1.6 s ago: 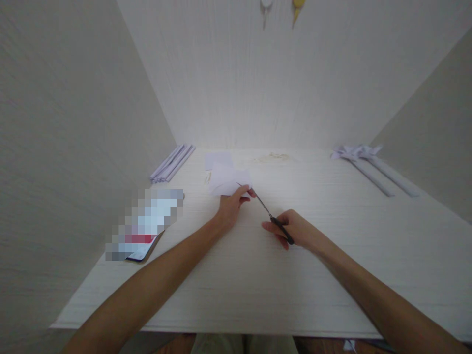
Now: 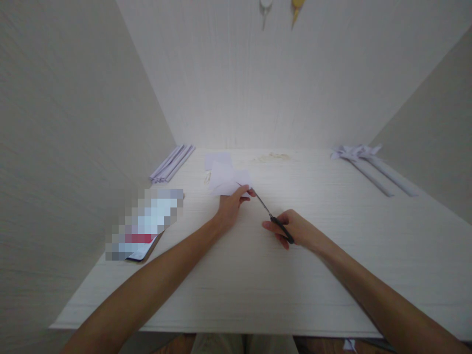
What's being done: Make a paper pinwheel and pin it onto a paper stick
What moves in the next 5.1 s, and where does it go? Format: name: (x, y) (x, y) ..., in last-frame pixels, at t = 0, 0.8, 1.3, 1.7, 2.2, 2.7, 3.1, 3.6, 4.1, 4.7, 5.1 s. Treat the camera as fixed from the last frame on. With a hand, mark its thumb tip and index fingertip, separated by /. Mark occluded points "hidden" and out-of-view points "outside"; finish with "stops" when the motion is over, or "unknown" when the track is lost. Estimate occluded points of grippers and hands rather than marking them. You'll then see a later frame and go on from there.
black-handled scissors: (271, 215) (271, 216) (271, 216) (271, 215) (271, 215) (271, 215) (271, 215) (292, 195) (290, 196) (296, 195) (312, 193)
creased white paper square: (230, 180) (230, 179) (230, 180) (230, 180) (230, 179) (230, 179) (228, 179) (249, 186) (251, 186) (258, 185) (264, 185)
left hand: (249, 186)/(249, 189) (249, 186)/(249, 189) (249, 186)/(249, 189) (249, 185)/(249, 189) (249, 185)/(250, 189) (249, 185)/(249, 189) (247, 184)/(247, 186) (265, 199)/(262, 203) (266, 201)/(264, 207) (250, 186)/(250, 185) (262, 196)/(261, 197)
right hand: (261, 223)/(284, 243) (261, 223)/(285, 243) (262, 223)/(285, 243) (261, 222)/(284, 242) (261, 222)/(284, 242) (261, 222)/(285, 242) (261, 222)/(283, 242) (274, 200)/(270, 209) (268, 210)/(271, 209) (273, 204)/(275, 206) (287, 194)/(287, 196)

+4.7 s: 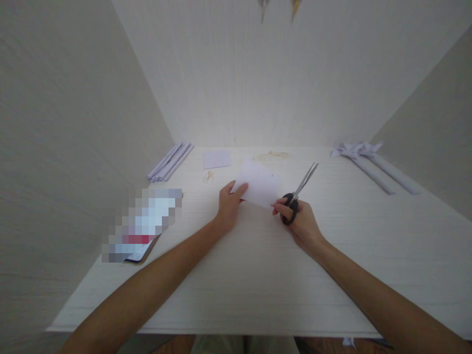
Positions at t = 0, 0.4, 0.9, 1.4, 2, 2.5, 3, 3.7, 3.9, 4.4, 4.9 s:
black-handled scissors: (296, 194) (312, 192) (293, 195) (293, 195) (292, 198) (293, 198) (292, 197) stops
left hand: (250, 185)/(249, 184) (261, 195)/(261, 196) (262, 193)/(258, 191) (267, 199)/(262, 200) (265, 197)/(260, 197) (267, 199)/(265, 198) (267, 199)/(263, 196) (267, 199)/(264, 205) (267, 199)/(263, 204) (267, 200)/(264, 200) (264, 197)/(262, 204)
right hand: (273, 204)/(274, 205) (287, 192)/(287, 195) (271, 202)/(269, 208) (271, 205)/(272, 212) (265, 212)/(270, 210) (268, 208)/(271, 207) (268, 205)/(271, 211) (266, 208)/(271, 216) (266, 206)/(272, 216) (268, 206)/(273, 214) (265, 209)/(269, 216)

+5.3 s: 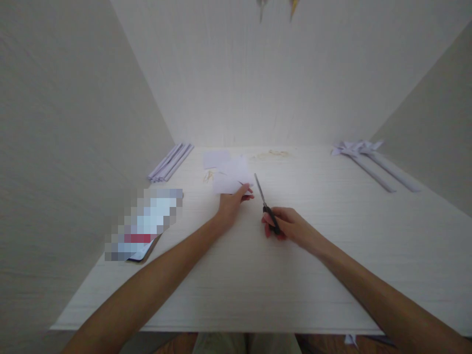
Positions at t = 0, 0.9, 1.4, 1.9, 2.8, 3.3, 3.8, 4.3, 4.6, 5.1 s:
black-handled scissors: (265, 205) (265, 209) (265, 209) (265, 209) (265, 208) (272, 199) (291, 192) (288, 190) (293, 187) (290, 190)
creased white paper square: (233, 176) (230, 175) (230, 175) (229, 175) (229, 175) (230, 176) (253, 187) stops
left hand: (249, 184)/(249, 189) (246, 182)/(244, 182) (246, 183)/(244, 182) (245, 182)/(244, 183) (245, 182)/(245, 184) (247, 183)/(246, 184) (267, 200)/(265, 199) (267, 201)/(264, 199) (269, 202)/(268, 200) (267, 201)/(266, 205)
right hand: (260, 216)/(265, 225) (261, 216)/(273, 231) (261, 216)/(273, 232) (261, 216)/(274, 231) (260, 217)/(274, 231) (264, 211)/(275, 221) (269, 205)/(277, 205) (268, 209)/(277, 207) (274, 202)/(280, 204) (269, 210)/(277, 205)

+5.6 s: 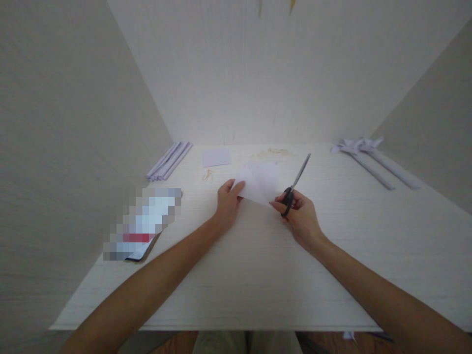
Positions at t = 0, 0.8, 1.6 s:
left hand: (248, 182)/(247, 182) (260, 191)/(259, 190) (262, 194)/(258, 196)

